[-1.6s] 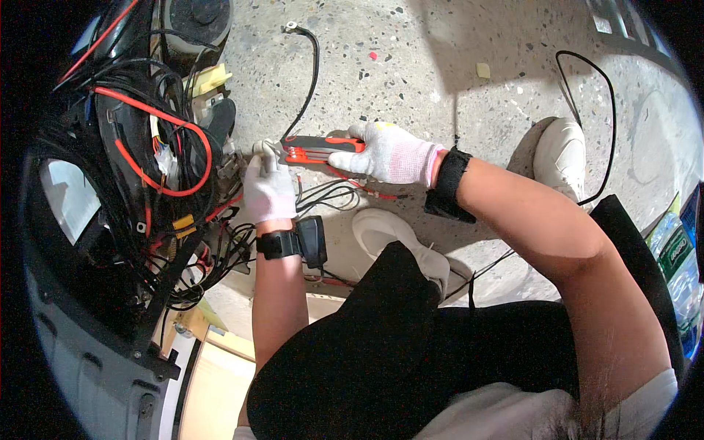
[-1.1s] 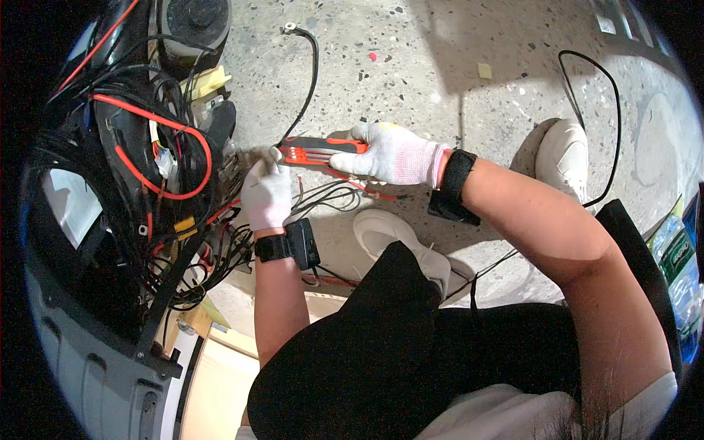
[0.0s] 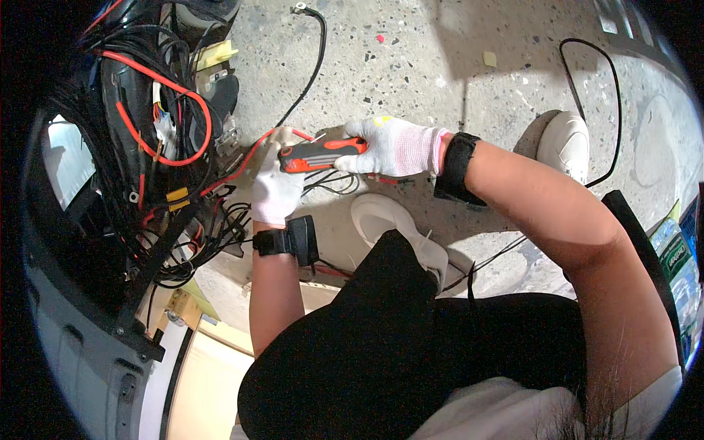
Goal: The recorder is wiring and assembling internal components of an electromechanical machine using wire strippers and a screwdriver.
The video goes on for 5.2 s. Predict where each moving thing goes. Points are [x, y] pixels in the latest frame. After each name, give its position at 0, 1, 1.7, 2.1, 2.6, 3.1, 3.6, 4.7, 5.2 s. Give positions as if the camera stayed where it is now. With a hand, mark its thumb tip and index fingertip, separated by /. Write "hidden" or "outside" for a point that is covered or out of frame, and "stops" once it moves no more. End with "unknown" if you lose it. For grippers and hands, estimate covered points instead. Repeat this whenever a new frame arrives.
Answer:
red and black folding hex key set: [322, 154] [315, 149] [395, 84] hidden [72, 294] [189, 415] [219, 439] [197, 335] [110, 383]
thin red wire: [277, 130] [284, 130] [263, 140] stops
left hand: [294, 160]/[285, 137] [261, 146]/[259, 131] [320, 80]/[354, 72] unknown
right hand: [337, 169]/[340, 151] [324, 170]/[334, 157] [431, 112]/[464, 119] unknown

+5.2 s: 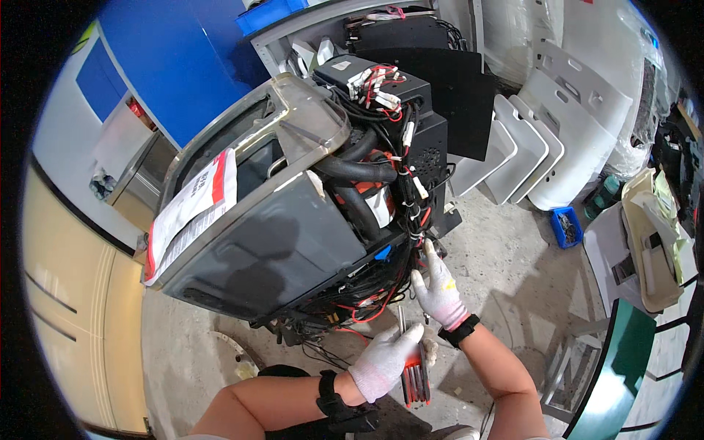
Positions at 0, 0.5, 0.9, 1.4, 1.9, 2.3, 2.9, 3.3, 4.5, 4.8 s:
red and black folding hex key set: [415, 374] [412, 379] [408, 374] [412, 384] [416, 435] [425, 434] [438, 427] [416, 402] [445, 348] [439, 343]
black cable with ring terminal: [431, 341] [431, 341] [431, 341] [431, 341] [399, 340] [388, 344] [373, 367] hidden hidden hidden
left hand: [420, 328]/[429, 341] [418, 333]/[428, 347] [405, 324]/[417, 332] [411, 334]/[423, 342] [441, 399]/[445, 411] [451, 394]/[455, 406] [456, 393]/[459, 404] [425, 357]/[437, 373] [445, 301]/[451, 310] [441, 303]/[445, 315]
right hand: [416, 274]/[431, 241] [412, 274]/[426, 238] [403, 296]/[410, 270] [434, 298]/[437, 302] [426, 329]/[428, 325] [414, 347]/[413, 345] [356, 388]/[356, 384] [414, 348]/[413, 344] [639, 389]/[632, 401] [633, 389]/[619, 399]

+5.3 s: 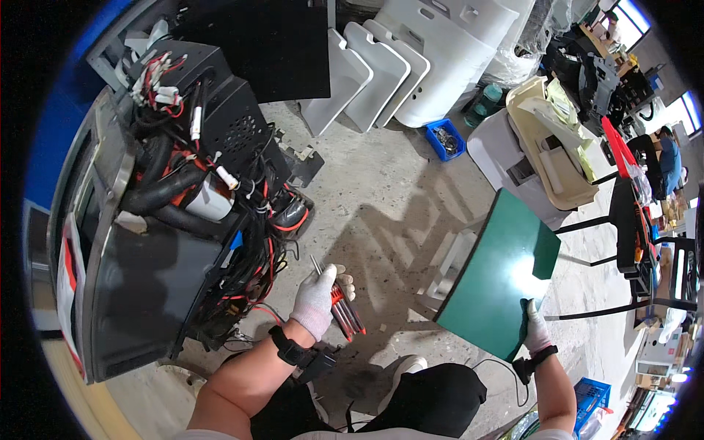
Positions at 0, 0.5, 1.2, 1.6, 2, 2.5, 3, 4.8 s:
red and black folding hex key set: [344, 311] [340, 322] [335, 305] [274, 323] hidden hidden hidden hidden
green-topped metal stool: [500, 275] [457, 291] [450, 297] [449, 302] [459, 313] [470, 331] hidden hidden
left hand: [332, 267]/[341, 271] [322, 273]/[335, 276] [329, 280]/[342, 280] [285, 309]/[301, 306] [261, 311]/[271, 311] [259, 316]/[266, 318] [245, 318]/[248, 314] unknown
right hand: [534, 300]/[517, 297] [498, 317]/[481, 316] [448, 212]/[446, 182] [441, 208]/[451, 207] [440, 225]/[465, 197] [435, 256]/[463, 228] [448, 270]/[454, 268] unknown

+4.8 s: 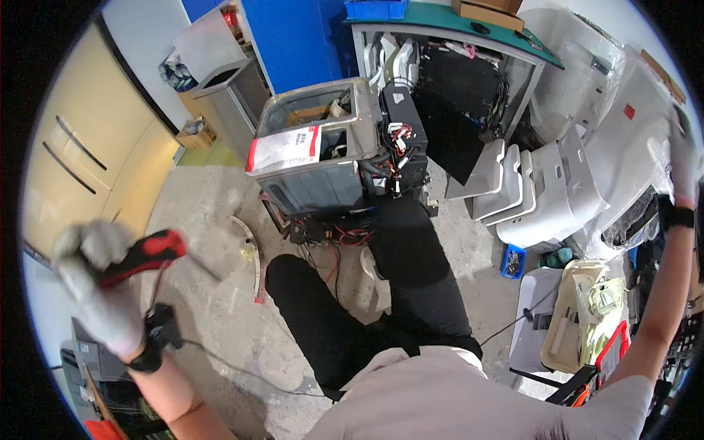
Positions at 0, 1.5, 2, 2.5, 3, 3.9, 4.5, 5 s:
red and black folding hex key set: [143, 255] [378, 215] [388, 203] [386, 221] [386, 213] [383, 221] [340, 203] [390, 240]
left hand: [67, 259]/[87, 225] [366, 189]/[367, 181] [381, 190]/[391, 184] [367, 190]/[367, 185] [402, 216]/[369, 183] [398, 227]/[381, 201] [316, 195]/[325, 193] [362, 222]/[383, 221]
right hand: [662, 101]/[661, 85] [387, 232]/[385, 231] [382, 216]/[366, 207] [387, 236]/[386, 234] [390, 234]/[378, 225] [390, 233]/[381, 198] [390, 239]/[375, 210] [383, 232]/[375, 215]

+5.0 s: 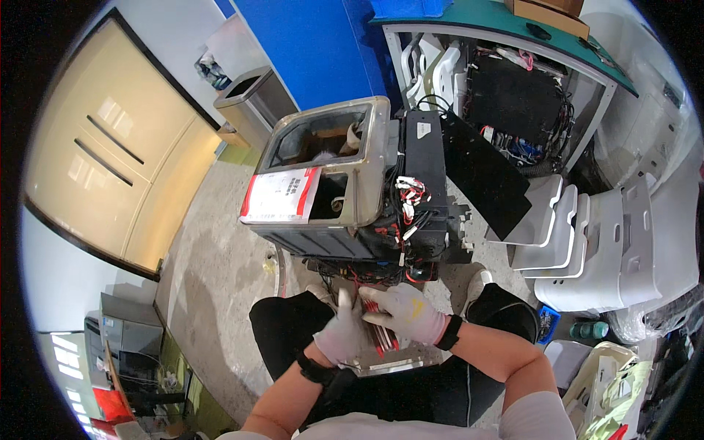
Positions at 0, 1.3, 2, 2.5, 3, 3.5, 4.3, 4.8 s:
red and black folding hex key set: [377, 326] [366, 150] stops
L-shaped metal socket wrench: [356, 198] [356, 198] [356, 190] [323, 157] [375, 162] [366, 160] [368, 163] [376, 161]
left hand: [353, 295]/[381, 293] [374, 135]/[359, 129] [342, 209]/[353, 203] [311, 145]/[312, 137] [382, 173]/[378, 159] [375, 174]/[374, 164] [376, 178]/[375, 166] [381, 176]/[381, 163]
right hand: [369, 317]/[365, 294] [391, 288]/[390, 281] [404, 285]/[404, 278] [417, 271]/[417, 267] [435, 193]/[432, 180] [408, 186]/[408, 177] [407, 201]/[400, 186] [406, 204]/[401, 187]

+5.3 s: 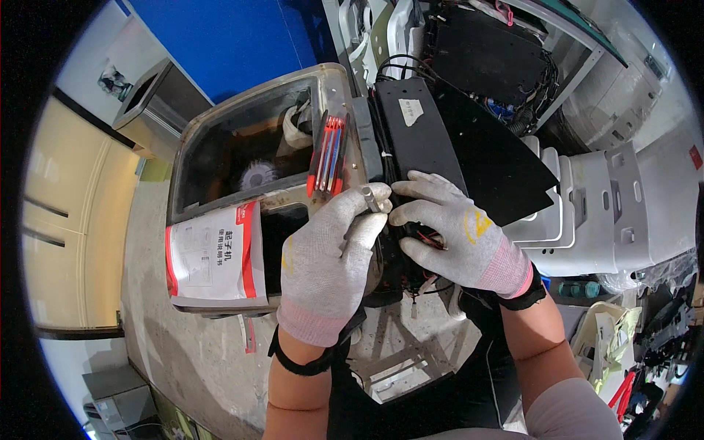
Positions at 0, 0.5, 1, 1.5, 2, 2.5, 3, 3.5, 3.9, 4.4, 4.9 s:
L-shaped metal socket wrench: [372, 201] [378, 206] [381, 208] [385, 210] [387, 212] [385, 212] [385, 211] [385, 210] [376, 199] [365, 208] [371, 210]
left hand: [377, 218]/[373, 191] [377, 222]/[380, 194] [382, 224]/[385, 196] [387, 224]/[386, 198] [384, 231]/[384, 201] [386, 230]/[385, 206] [388, 229]/[383, 207] [385, 227]/[378, 201] [382, 225]/[378, 206] [385, 224]/[374, 217] [394, 221]/[380, 210]

